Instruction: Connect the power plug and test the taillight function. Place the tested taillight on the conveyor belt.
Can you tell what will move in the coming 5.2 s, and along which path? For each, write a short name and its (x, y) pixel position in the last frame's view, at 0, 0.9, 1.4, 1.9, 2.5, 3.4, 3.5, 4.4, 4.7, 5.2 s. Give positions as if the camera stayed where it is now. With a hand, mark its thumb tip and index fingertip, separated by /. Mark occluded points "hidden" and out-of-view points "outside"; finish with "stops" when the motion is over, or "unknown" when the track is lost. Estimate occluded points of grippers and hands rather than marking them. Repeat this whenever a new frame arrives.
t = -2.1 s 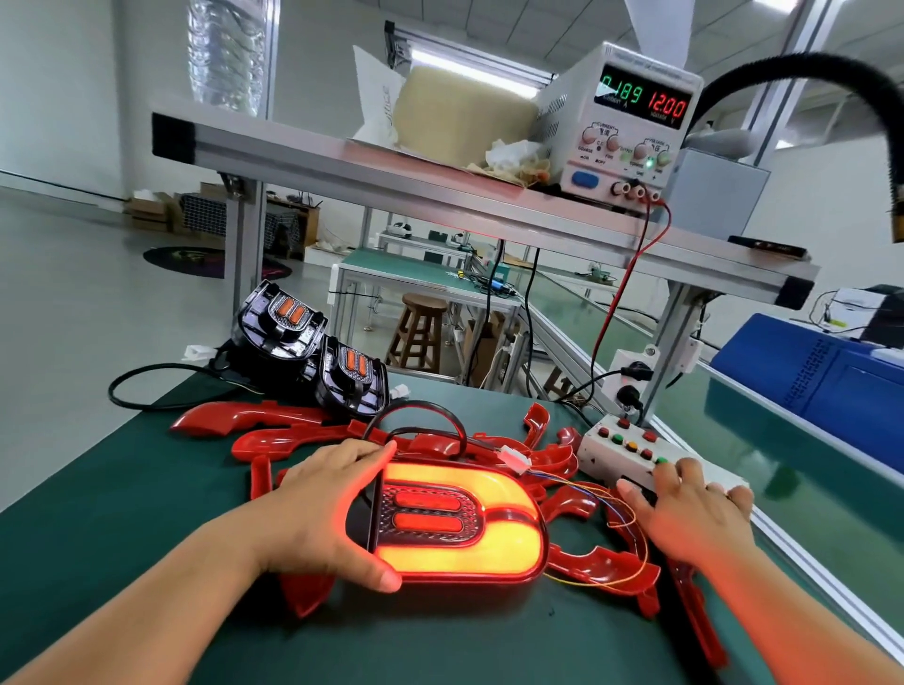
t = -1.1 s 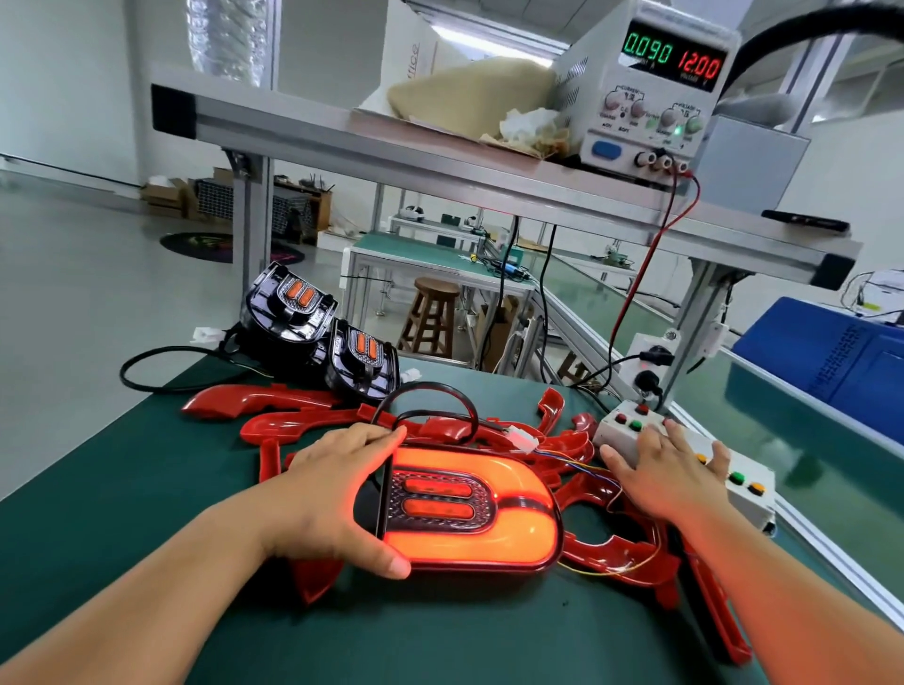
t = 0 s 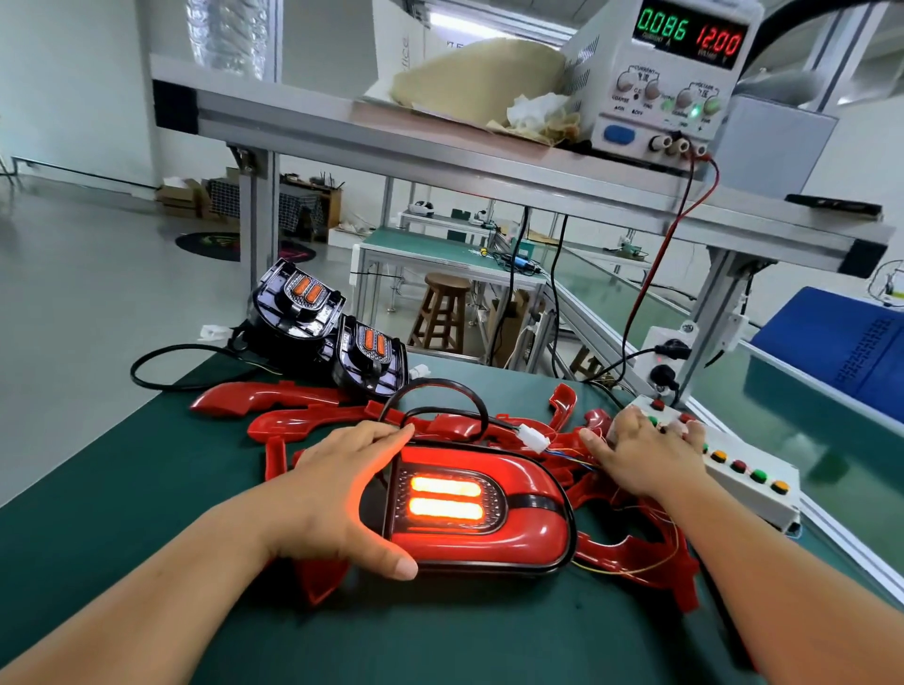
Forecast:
white power plug with colored wires: (538, 442) (538, 442) (538, 442) (538, 442) (538, 442) (565, 436) hidden hidden hidden hidden
left hand: (410, 577)/(414, 419) (415, 577)/(417, 417) (407, 579)/(415, 417) (408, 580)/(417, 418) (406, 589)/(416, 415) (534, 435)/(573, 377) (542, 436)/(567, 386) (444, 402)/(438, 342) (414, 424)/(415, 392) (449, 476)/(380, 399)
right hand: (582, 428)/(619, 430) (580, 423)/(616, 431) (580, 425)/(618, 422) (573, 428)/(615, 422) (578, 425)/(606, 429) (557, 437)/(557, 428) (560, 437)/(556, 425) (517, 418)/(520, 390) (497, 417)/(510, 408) (476, 425)/(491, 427)

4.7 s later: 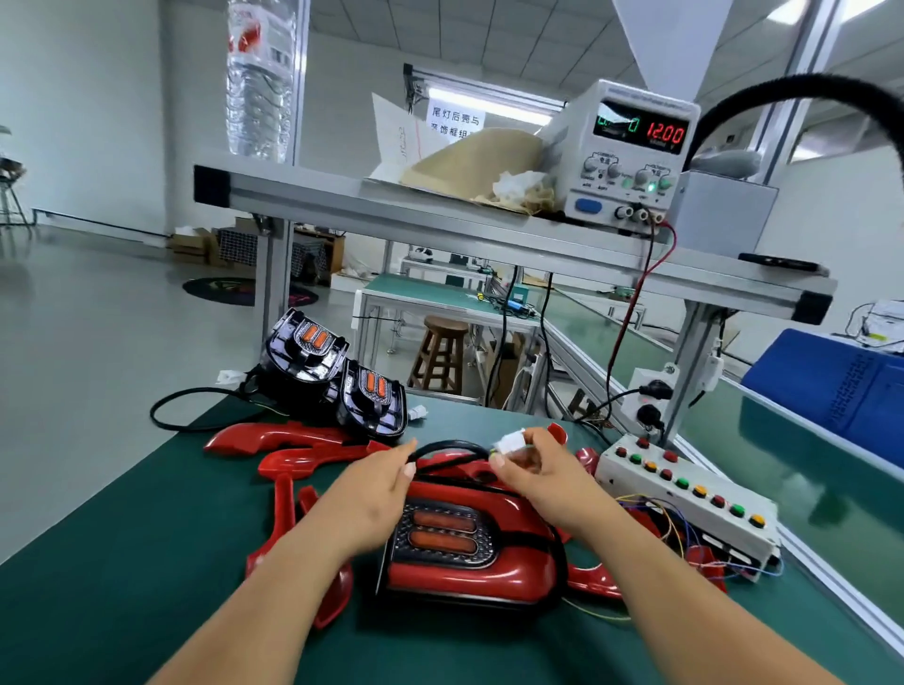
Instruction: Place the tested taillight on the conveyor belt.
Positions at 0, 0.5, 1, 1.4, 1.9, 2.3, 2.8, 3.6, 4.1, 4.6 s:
red and black taillight assembly: (469, 547) (472, 545) (481, 532) (490, 498) (479, 521) (464, 525) (460, 523) stops
curved red plastic shell: (497, 510) (495, 507) (511, 497) (526, 580) (561, 661) (561, 661) (561, 661) (540, 463) (489, 473) (490, 477)
left hand: (412, 461)/(414, 431) (445, 509)/(382, 438) (441, 488)/(412, 410) (432, 452)/(409, 379) (440, 451)/(427, 406) (431, 433)/(435, 385) (424, 414)/(439, 432) (406, 423)/(435, 430) (396, 417)/(425, 427) (450, 439)/(438, 442)
right hand: (488, 453)/(501, 445) (469, 462)/(484, 463) (498, 440)/(485, 422) (523, 445)/(495, 448) (499, 484)/(483, 468) (486, 483)/(470, 471) (479, 479)/(496, 420) (564, 462)/(543, 471) (519, 450)/(511, 488) (533, 461)/(540, 463)

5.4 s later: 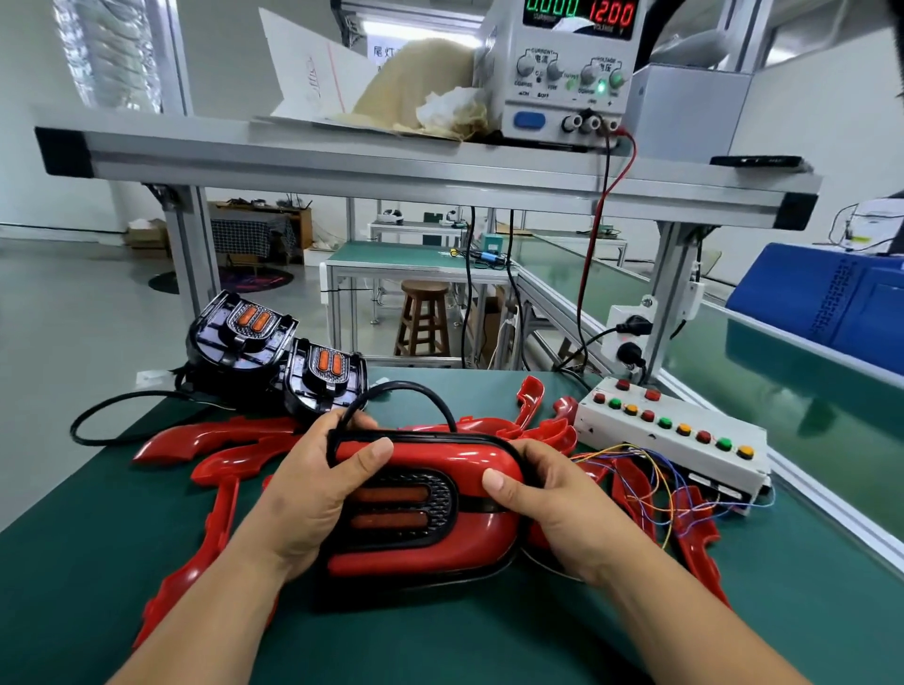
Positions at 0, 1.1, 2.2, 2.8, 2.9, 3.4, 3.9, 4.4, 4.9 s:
left hand: (388, 445)/(375, 428) (400, 464)/(410, 442) (404, 471)/(427, 443) (377, 445)/(379, 428) (379, 441)/(378, 427) (377, 432)/(384, 425) (363, 419)/(390, 420) (355, 419)/(386, 434) (412, 462)/(381, 427)
right hand: (483, 480)/(479, 454) (475, 489)/(469, 437) (485, 464)/(469, 438) (487, 467)/(474, 446) (488, 461)/(475, 442) (504, 426)/(467, 443) (493, 462)/(475, 441) (486, 453)/(472, 441) (477, 486)/(472, 452)

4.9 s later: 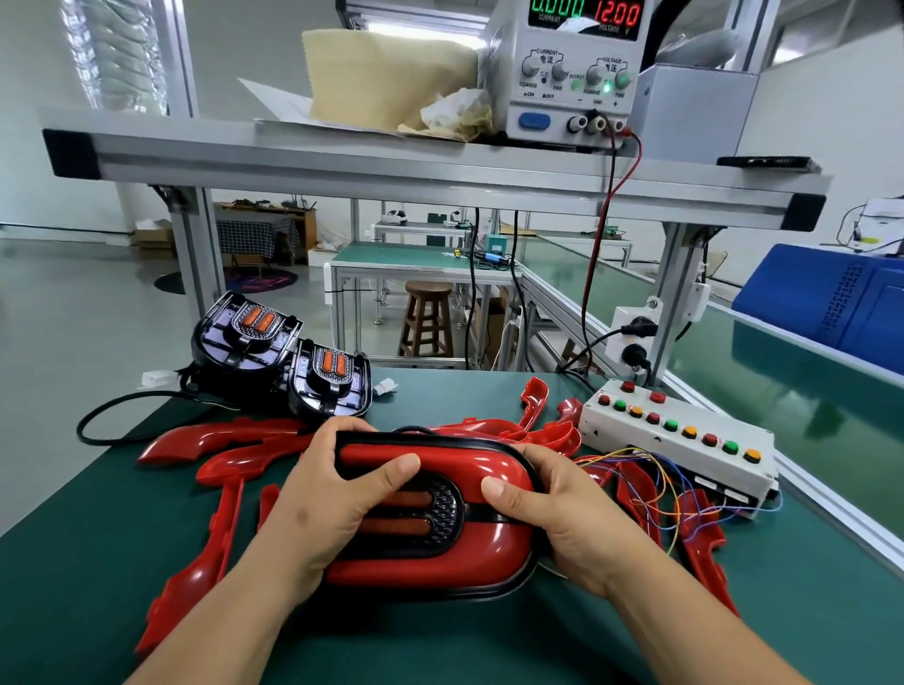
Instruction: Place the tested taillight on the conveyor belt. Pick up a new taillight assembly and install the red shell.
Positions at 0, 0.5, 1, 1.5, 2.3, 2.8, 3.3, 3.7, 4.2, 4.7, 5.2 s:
red and black taillight assembly: (431, 516) (423, 515) (419, 542) (412, 547) (408, 564) (412, 572) (414, 565) (424, 564) (416, 555) (418, 521) (418, 523)
curved red plastic shell: (455, 466) (448, 467) (451, 515) (445, 510) (446, 522) (453, 528) (456, 520) (464, 517) (456, 509) (447, 475) (443, 475)
white power plug with colored wires: hidden hidden (535, 474) (518, 458) (512, 447) (506, 449) (505, 470) stops
left hand: (416, 464)/(385, 429) (404, 454)/(379, 427) (384, 467)/(376, 476) (458, 427)/(453, 430) (493, 451)/(499, 440) (503, 458)/(512, 443) (324, 445)/(332, 451) (360, 444)/(372, 451) (360, 449)/(381, 472) (341, 441)/(367, 449) (342, 439)/(363, 443)
right hand: (482, 489)/(476, 454) (463, 482)/(466, 452) (563, 450)/(551, 451) (538, 446)/(534, 447) (534, 438)/(526, 436) (525, 440)/(518, 445) (564, 428)/(590, 423) (544, 420)/(586, 417) (545, 424)/(586, 417) (536, 430)/(574, 406) (534, 420)/(578, 400)

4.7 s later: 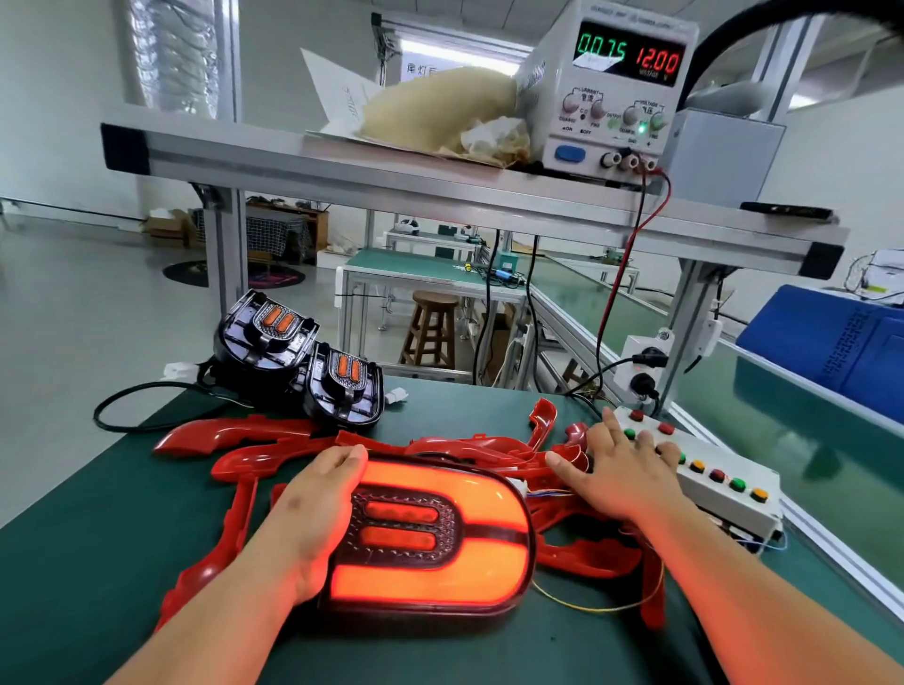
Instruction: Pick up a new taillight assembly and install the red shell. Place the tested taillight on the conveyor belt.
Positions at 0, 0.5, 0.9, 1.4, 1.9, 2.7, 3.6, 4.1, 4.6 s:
red and black taillight assembly: (428, 534) (428, 536) (427, 534) (432, 530) (430, 533) (431, 534) (430, 474) (557, 357) outside
curved red plastic shell: (459, 490) (456, 490) (457, 489) (461, 487) (461, 492) (465, 492) (454, 428) (598, 343) outside
white power plug with colored wires: (518, 487) (518, 487) (518, 487) (518, 487) (516, 477) hidden (542, 531) hidden hidden
left hand: (358, 447)/(383, 458) (360, 446)/(379, 452) (358, 448)/(379, 454) (369, 433)/(379, 444) (370, 440)/(381, 450) (376, 443)/(391, 453) (358, 384)/(377, 388) (547, 418)/(555, 409) outside
right hand: (548, 452)/(584, 431) (547, 442)/(589, 425) (547, 440)/(587, 431) (544, 433)/(558, 434) (510, 473)/(514, 474) (467, 436)/(454, 444) (459, 427)/(450, 390) (616, 359)/(620, 347) outside

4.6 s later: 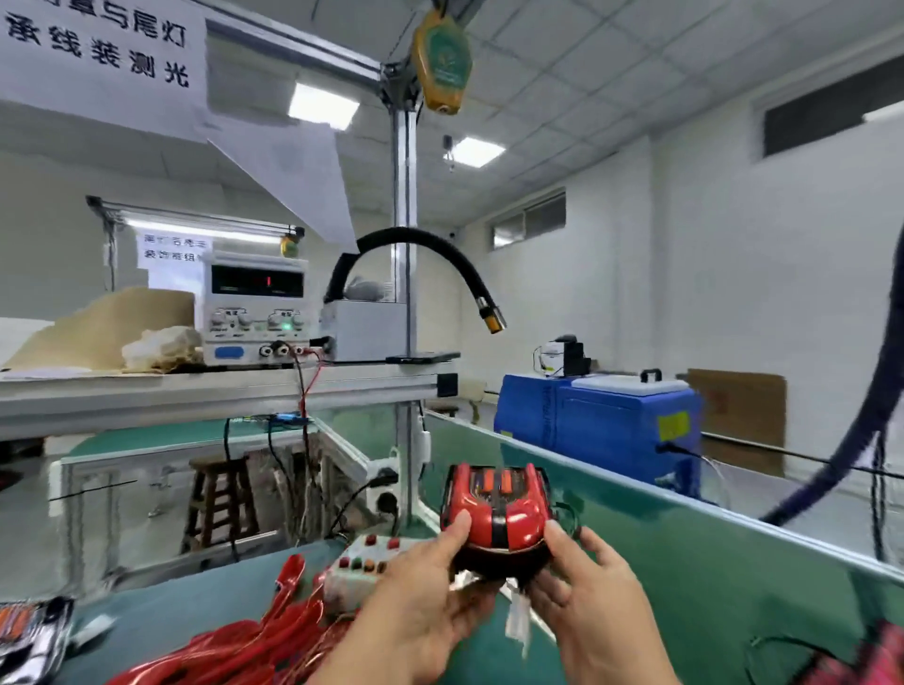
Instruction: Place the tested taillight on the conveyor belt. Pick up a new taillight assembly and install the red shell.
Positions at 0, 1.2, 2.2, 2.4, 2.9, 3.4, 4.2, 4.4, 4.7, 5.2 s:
red and black taillight assembly: (497, 517) (533, 477) outside outside outside outside hidden hidden hidden hidden
curved red plastic shell: (528, 514) (547, 466) outside outside outside outside hidden hidden hidden hidden
left hand: (472, 516)/(486, 535) (519, 474)/(524, 484) outside outside outside outside (761, 488)/(777, 515) (497, 492)/(508, 513) (227, 551)/(237, 563) outside
right hand: (534, 531)/(554, 515) (558, 463)/(557, 474) outside outside outside outside outside (578, 499)/(579, 539) (248, 546)/(247, 579) outside

